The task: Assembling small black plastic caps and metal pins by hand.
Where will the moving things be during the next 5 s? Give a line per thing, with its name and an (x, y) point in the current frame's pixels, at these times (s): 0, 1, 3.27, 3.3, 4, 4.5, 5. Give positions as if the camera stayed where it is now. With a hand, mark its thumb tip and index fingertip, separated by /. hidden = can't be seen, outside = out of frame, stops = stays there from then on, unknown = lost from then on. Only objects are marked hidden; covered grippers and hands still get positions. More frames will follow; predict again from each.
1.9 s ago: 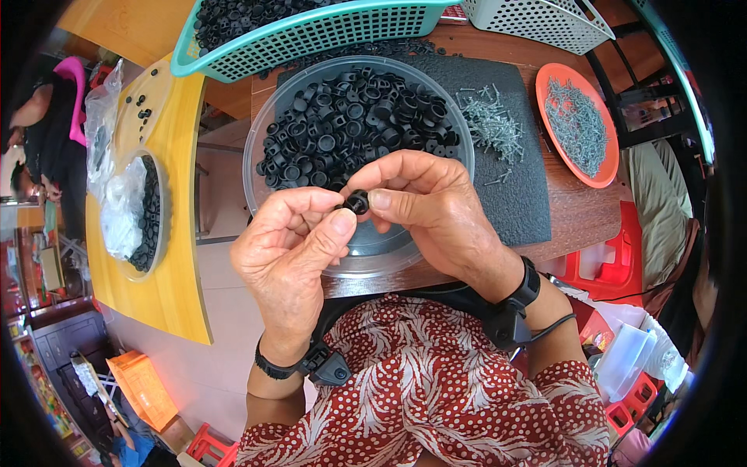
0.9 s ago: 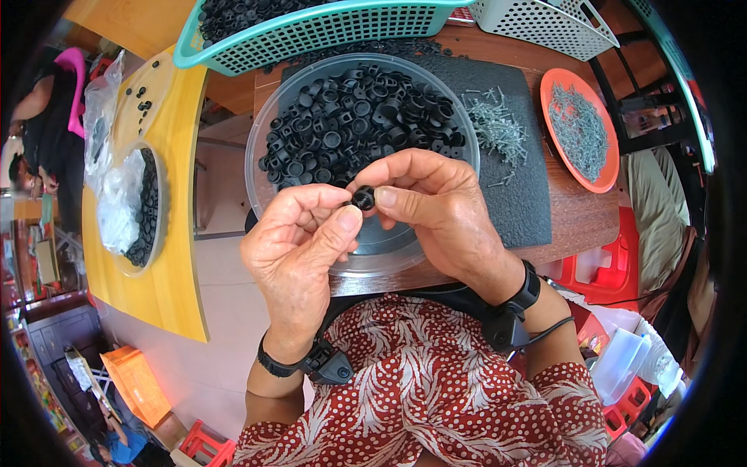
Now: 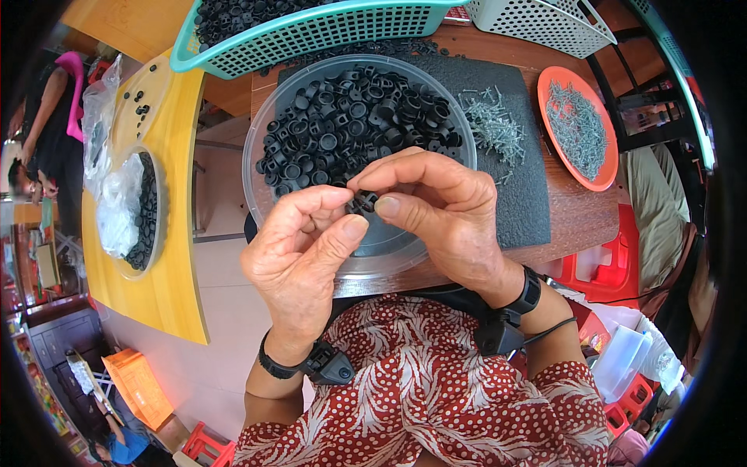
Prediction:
black plastic ring housing: (366, 201) (373, 200) (375, 202) (375, 202) (383, 202) (381, 207) (372, 199)
left hand: (358, 221)/(342, 192) (365, 222)/(349, 191) (373, 222)/(351, 190) (374, 222)/(351, 190) (383, 220)/(361, 191) (381, 218)/(360, 192) (359, 205)/(349, 192)
right hand: (382, 204)/(369, 182) (388, 206)/(379, 183) (390, 207)/(383, 185) (390, 207)/(383, 186) (391, 209)/(392, 195) (395, 208)/(390, 195) (385, 197)/(379, 183)

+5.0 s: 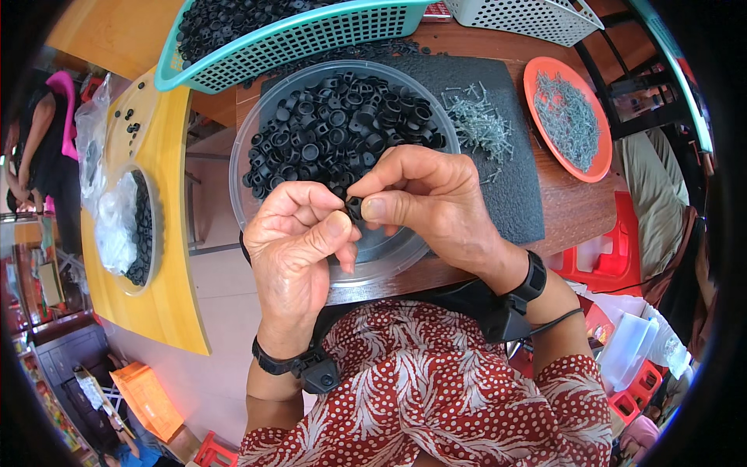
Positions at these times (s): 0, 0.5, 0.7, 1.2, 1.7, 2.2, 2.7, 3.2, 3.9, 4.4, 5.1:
left hand: (342, 214)/(332, 201) (338, 215)/(329, 204) (346, 222)/(328, 208) (344, 227)/(328, 207) (349, 231)/(327, 211) (352, 231)/(331, 211) (348, 221)/(331, 211) (346, 220)/(328, 208) (356, 224)/(335, 202) (358, 229)/(332, 202) (351, 229)/(328, 201)

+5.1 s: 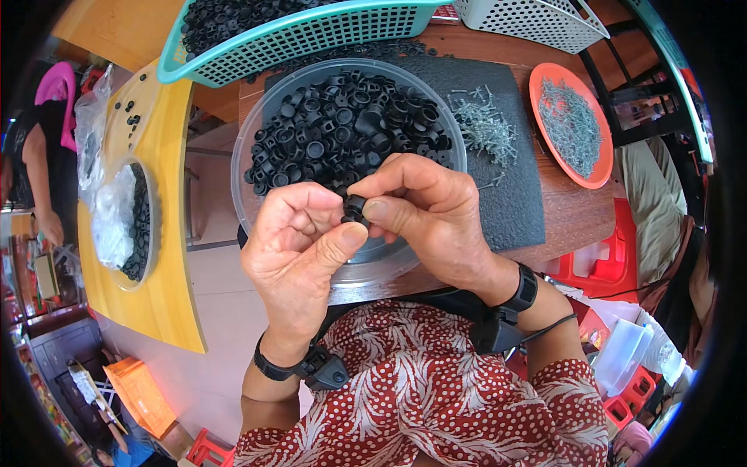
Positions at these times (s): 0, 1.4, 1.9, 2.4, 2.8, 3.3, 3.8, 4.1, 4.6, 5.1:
black plastic ring housing: (356, 205) (354, 230) stops
small black plastic cap: (349, 218) (341, 211) (348, 253) (334, 303) (319, 298) (347, 241) (364, 231) (363, 229) (353, 233) (299, 218)
small metal spring pin: hidden (352, 211) (366, 252) (416, 293) hidden hidden hidden hidden hidden hidden
small metal spring pin: hidden hidden hidden hidden hidden (479, 183) (436, 204) (385, 229) (344, 222) (309, 215)
left hand: (356, 228)/(333, 199) (344, 216)/(328, 198) (350, 266)/(327, 237) (338, 313)/(318, 294) (317, 309)/(302, 287) (344, 246)/(334, 225) (361, 231)/(351, 212) (358, 239)/(355, 210) (352, 241)/(344, 218) (297, 221)/(288, 205)
right hand: (367, 208)/(360, 196) (370, 213)/(370, 210) (379, 266)/(371, 246) (422, 297)/(430, 292) (437, 308)/(444, 298) (497, 189)/(498, 182) (497, 191)/(502, 187) (415, 230)/(418, 221) (382, 232)/(381, 222) (365, 214)/(369, 193)

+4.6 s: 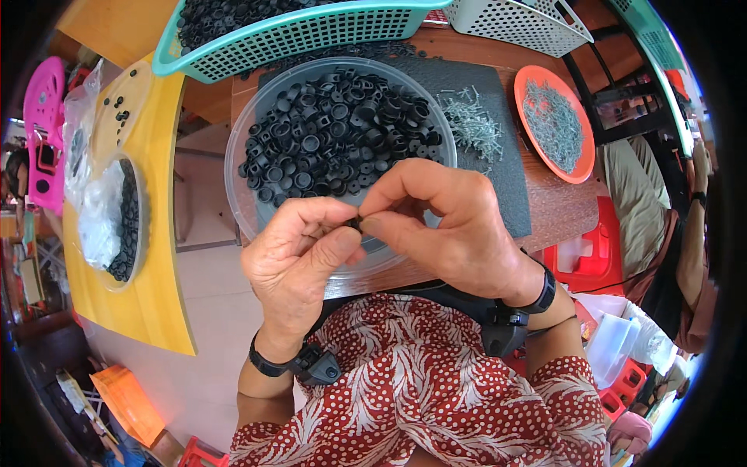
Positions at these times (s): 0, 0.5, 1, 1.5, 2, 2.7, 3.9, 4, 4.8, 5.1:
black plastic ring housing: (351, 222) (351, 222) (350, 207) (342, 204) (339, 205) (338, 206) (338, 210) (339, 210) (342, 216) (344, 214)
small black plastic cap: (353, 223) (299, 209) (297, 215) (310, 212) (321, 215) (325, 218) (329, 219) (330, 219) hidden hidden
small metal spring pin: (345, 211) (309, 206) (311, 212) (325, 209) hidden hidden hidden hidden hidden hidden
left hand: (353, 231)/(343, 209) (297, 211)/(287, 196) (293, 224)/(286, 198) (309, 224)/(302, 195) (326, 226)/(310, 206) (333, 224)/(315, 207) (341, 231)/(323, 195) (341, 232)/(322, 196) (350, 234)/(332, 202) (350, 230)/(332, 202)
right hand: (383, 221)/(382, 211) (364, 205)/(368, 184) (358, 221)/(354, 209) (353, 216)/(338, 180) (353, 213)/(338, 181) (349, 210)/(344, 182) (355, 213)/(345, 194) (355, 213)/(345, 196) (354, 218)/(353, 206) (356, 216)/(352, 204)

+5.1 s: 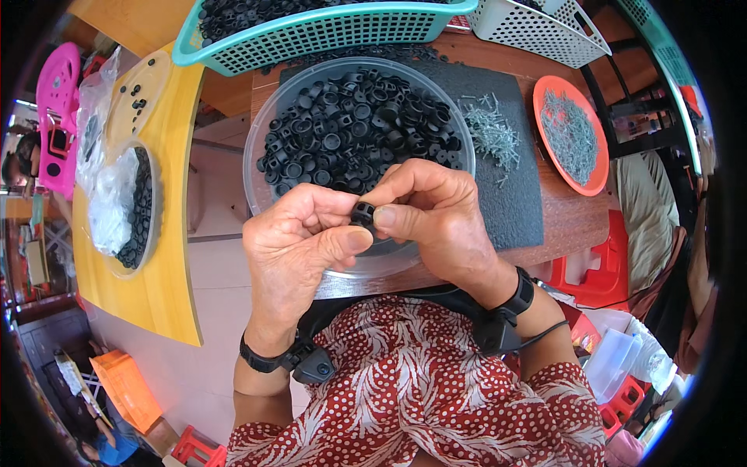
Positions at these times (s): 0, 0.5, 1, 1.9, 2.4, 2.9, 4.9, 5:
black plastic ring housing: (363, 214) (363, 217) (359, 212) (366, 224) (482, 105) hidden hidden hidden
left hand: (369, 229)/(352, 201) (367, 229)/(353, 204) (373, 227)/(352, 200) (379, 235)/(345, 222) (367, 232)/(350, 202) (344, 198)/(336, 174) (367, 228)/(374, 215) (368, 227)/(374, 215)
right hand: (375, 215)/(372, 204) (375, 216)/(373, 207) (374, 215)/(374, 207) (383, 231)/(380, 219) (500, 101)/(478, 96) outside (512, 183)/(513, 181) (511, 182)/(513, 181)

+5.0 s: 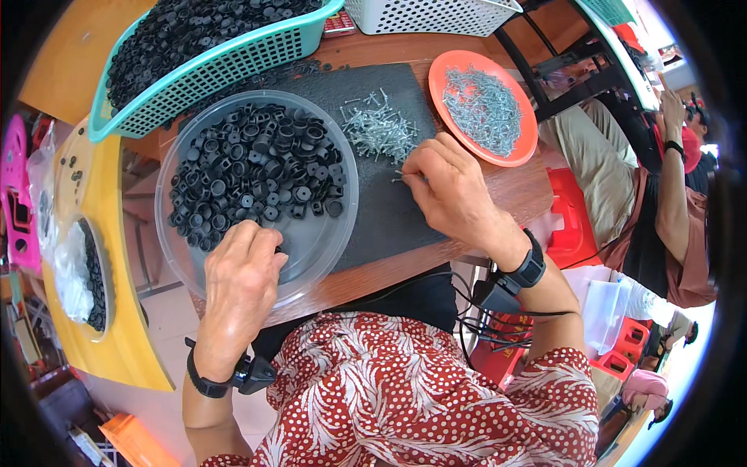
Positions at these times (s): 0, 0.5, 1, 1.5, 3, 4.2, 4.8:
small black plastic cap: hidden (266, 246) (252, 246) (243, 253) (209, 249) (211, 250) (219, 245)
small metal spring pin: (399, 173) (350, 199) (277, 240) (264, 251) (220, 244) (223, 244) (231, 241)
black plastic ring housing: hidden hidden hidden hidden hidden (273, 228) (245, 245)
left hand: (275, 258)/(274, 246) (267, 252)/(265, 224) (243, 251)/(258, 221) (225, 257)/(244, 232) (206, 254)/(200, 237) (206, 256)/(203, 239) (215, 250)/(210, 230)
right hand: (419, 177)/(418, 175) (333, 234)/(322, 224) (300, 247)/(292, 229) (288, 255)/(279, 237) (284, 220)/(278, 216) (295, 237)/(281, 222) (262, 249)/(256, 235)

